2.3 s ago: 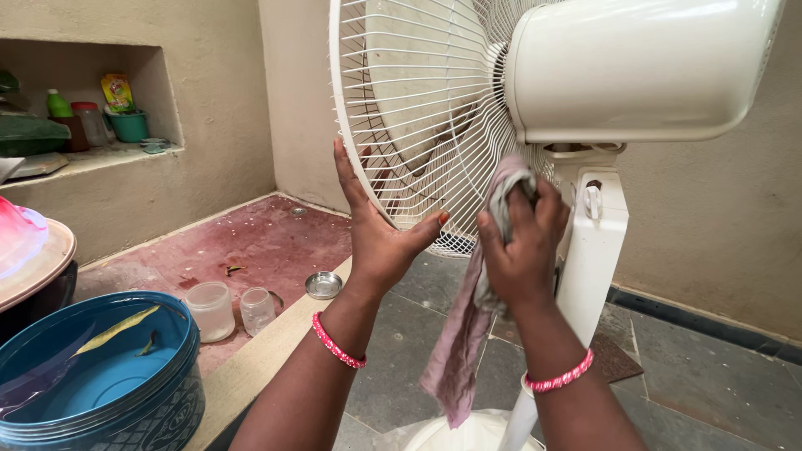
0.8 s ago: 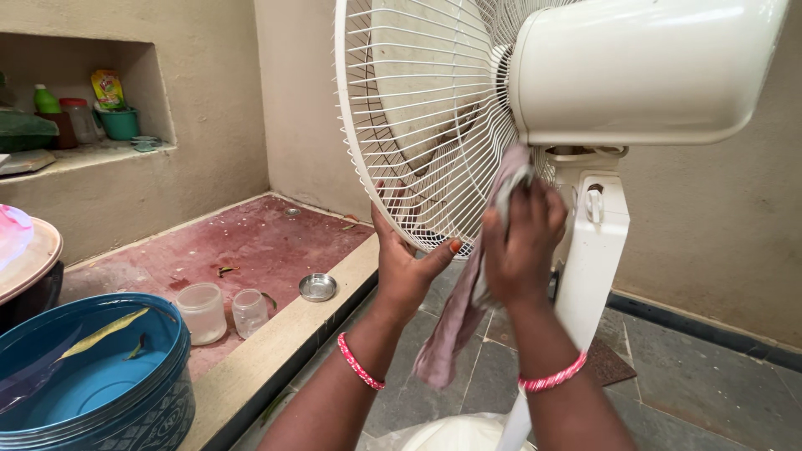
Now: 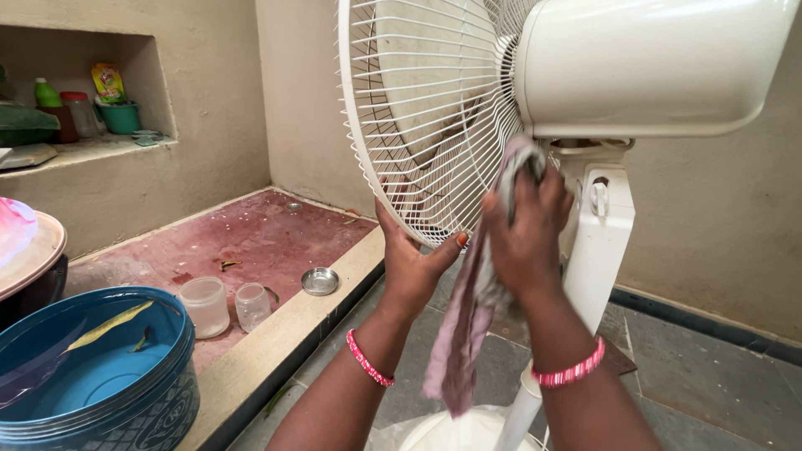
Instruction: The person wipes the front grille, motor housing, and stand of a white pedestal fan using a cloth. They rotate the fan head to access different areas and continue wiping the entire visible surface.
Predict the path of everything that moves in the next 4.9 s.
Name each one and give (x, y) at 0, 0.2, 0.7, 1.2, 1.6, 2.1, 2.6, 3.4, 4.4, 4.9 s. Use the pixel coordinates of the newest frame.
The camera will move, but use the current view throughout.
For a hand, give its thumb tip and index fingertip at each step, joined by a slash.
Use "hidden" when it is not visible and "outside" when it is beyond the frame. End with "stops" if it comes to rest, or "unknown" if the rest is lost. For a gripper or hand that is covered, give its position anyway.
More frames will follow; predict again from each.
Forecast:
pink and grey cloth: (474, 282) (476, 281) (477, 242) (485, 227) (451, 251) (478, 250) (472, 256) (483, 232) (486, 252) (474, 263)
left hand: (463, 236)/(388, 178) (465, 236)/(389, 178) (466, 238)/(395, 178) (466, 238)/(389, 179) (432, 222)/(391, 176) (428, 223)/(393, 179) (442, 238)/(398, 183) (455, 222)/(390, 169) stops
right hand: (491, 198)/(517, 168) (480, 203)/(518, 162) (469, 247)/(493, 206) (465, 240)/(507, 201) (423, 275)/(432, 250) (456, 263)/(482, 237) (421, 277)/(469, 247) (465, 249)/(505, 207) (507, 190)/(541, 155) (459, 274)/(505, 229)

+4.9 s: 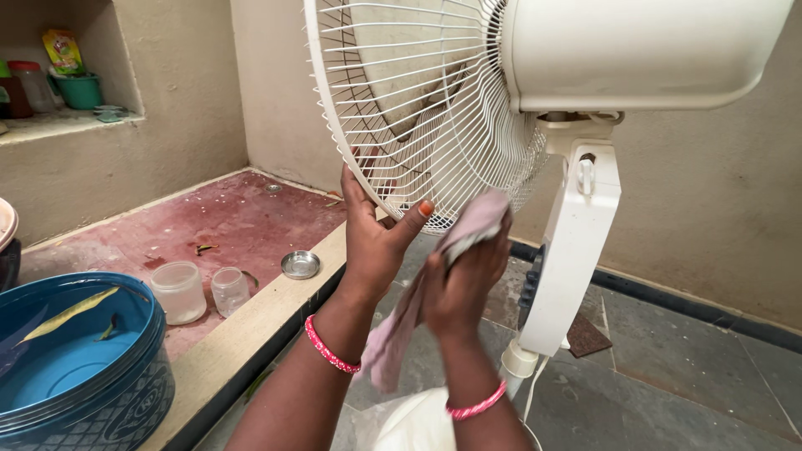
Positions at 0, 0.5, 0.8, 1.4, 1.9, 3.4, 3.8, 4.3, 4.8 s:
pink and grey cloth: (451, 246) (466, 227) (458, 243) (485, 220) (462, 243) (472, 247) (458, 245) (446, 259) (434, 290)
right hand: (436, 257)/(483, 211) (448, 225)/(500, 188) (450, 245)/(497, 208) (463, 228)/(509, 192) (493, 183)/(523, 141) (499, 185)/(527, 141) (433, 243)/(495, 217) (425, 265)/(471, 237) (458, 268)/(473, 237)

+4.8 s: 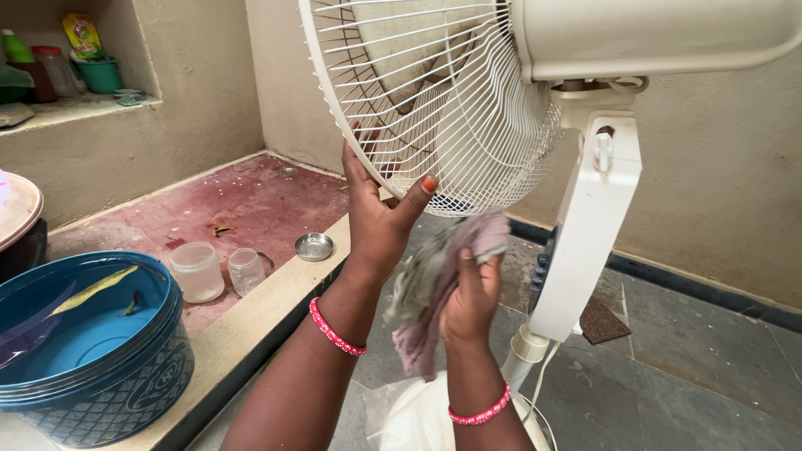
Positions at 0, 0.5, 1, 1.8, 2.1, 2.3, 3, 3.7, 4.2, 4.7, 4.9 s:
pink and grey cloth: (439, 273) (453, 236) (438, 272) (453, 232) (472, 233) (490, 213) (477, 236) (459, 237) (441, 235) (426, 246) (444, 241)
right hand: (464, 251)/(480, 218) (398, 247)/(436, 216) (462, 252)/(467, 216) (419, 251)/(448, 221) (430, 233)/(474, 210) (442, 223)/(489, 202) (441, 247)/(505, 227) (444, 251)/(491, 222) (410, 257)/(450, 222) (415, 260)/(455, 215) (440, 256)/(486, 213)

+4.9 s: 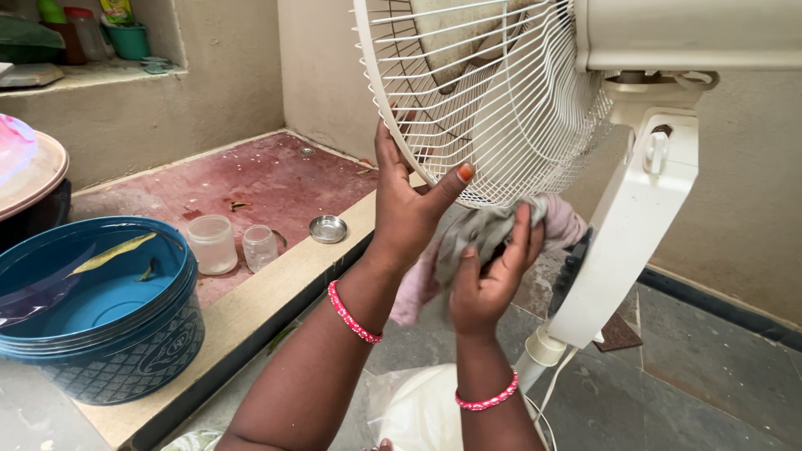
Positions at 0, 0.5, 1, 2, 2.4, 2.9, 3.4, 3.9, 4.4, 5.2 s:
pink and grey cloth: (474, 233) (468, 226) (473, 231) (496, 247) (489, 304) (486, 326) (441, 291) (483, 321) (459, 311) (547, 266)
left hand: (468, 170)/(395, 107) (469, 169)/(391, 109) (462, 169)/(392, 109) (469, 172)/(396, 106) (434, 208)/(426, 179) (479, 289)/(486, 281) (402, 232)/(426, 223) (414, 250)/(416, 238) (452, 257)/(457, 265) (407, 174)/(358, 139)
right hand: (467, 248)/(520, 208) (442, 252)/(495, 213) (435, 247)/(499, 205) (438, 259)/(479, 220) (590, 218)/(554, 236) (579, 244)/(550, 257) (453, 324)/(448, 298) (521, 284)/(511, 250) (501, 300)/(491, 258) (607, 198)/(651, 172)

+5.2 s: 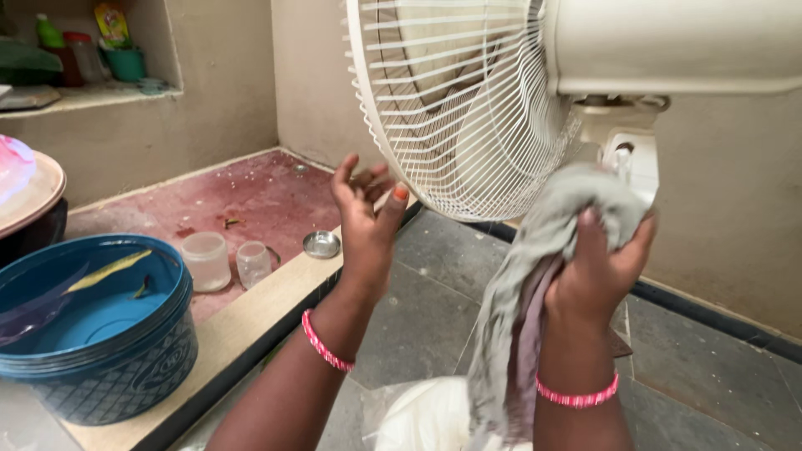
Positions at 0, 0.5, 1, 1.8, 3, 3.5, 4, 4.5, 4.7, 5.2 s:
pink and grey cloth: (533, 276) (473, 231) (470, 268) (473, 248) (440, 289) (479, 270) (439, 285) (448, 294) (441, 280) (439, 294)
left hand: (400, 191)/(354, 158) (435, 150)/(371, 88) (431, 150)/(371, 89) (437, 148)/(375, 93) (412, 98)/(352, 42) (422, 101)/(354, 42) (420, 94)/(351, 39) (412, 93)/(353, 42) (416, 90)/(351, 38) (386, 72)/(356, 45)
right hand: (585, 212)/(624, 188) (472, 171)/(490, 134) (487, 147)/(506, 125) (496, 136)/(518, 101) (420, 188)/(412, 191) (489, 165)/(489, 157) (443, 169)/(447, 172) (407, 167)/(410, 177) (445, 162)/(449, 168) (379, 165)/(399, 174)

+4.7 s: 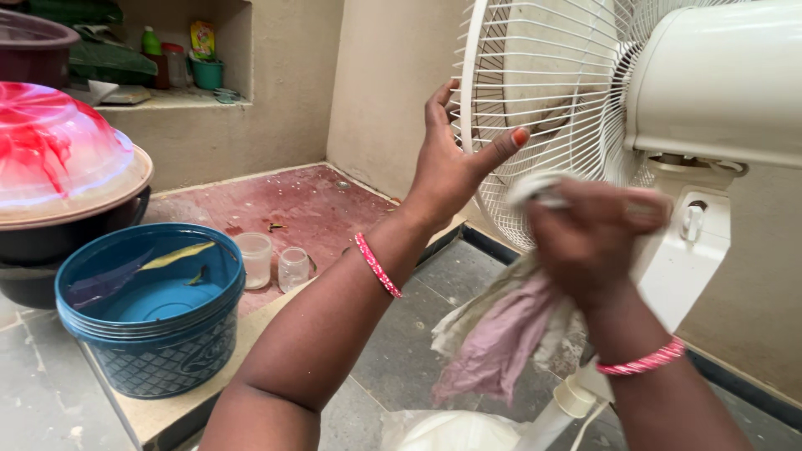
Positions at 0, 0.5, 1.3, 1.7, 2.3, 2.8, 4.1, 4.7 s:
pink and grey cloth: (511, 311) (510, 324) (538, 305) (511, 300) (518, 300) (551, 293) (552, 286) (550, 284)
left hand: (523, 135)/(454, 79) (497, 116)/(456, 85) (494, 123)/(457, 87) stops
right hand: (529, 200)/(532, 206) (464, 195)/(483, 205) (548, 181)/(568, 184) (481, 181)/(494, 190) (518, 197)/(516, 190) (596, 169)/(611, 160) (574, 162)/(611, 122) (551, 151)/(607, 97)

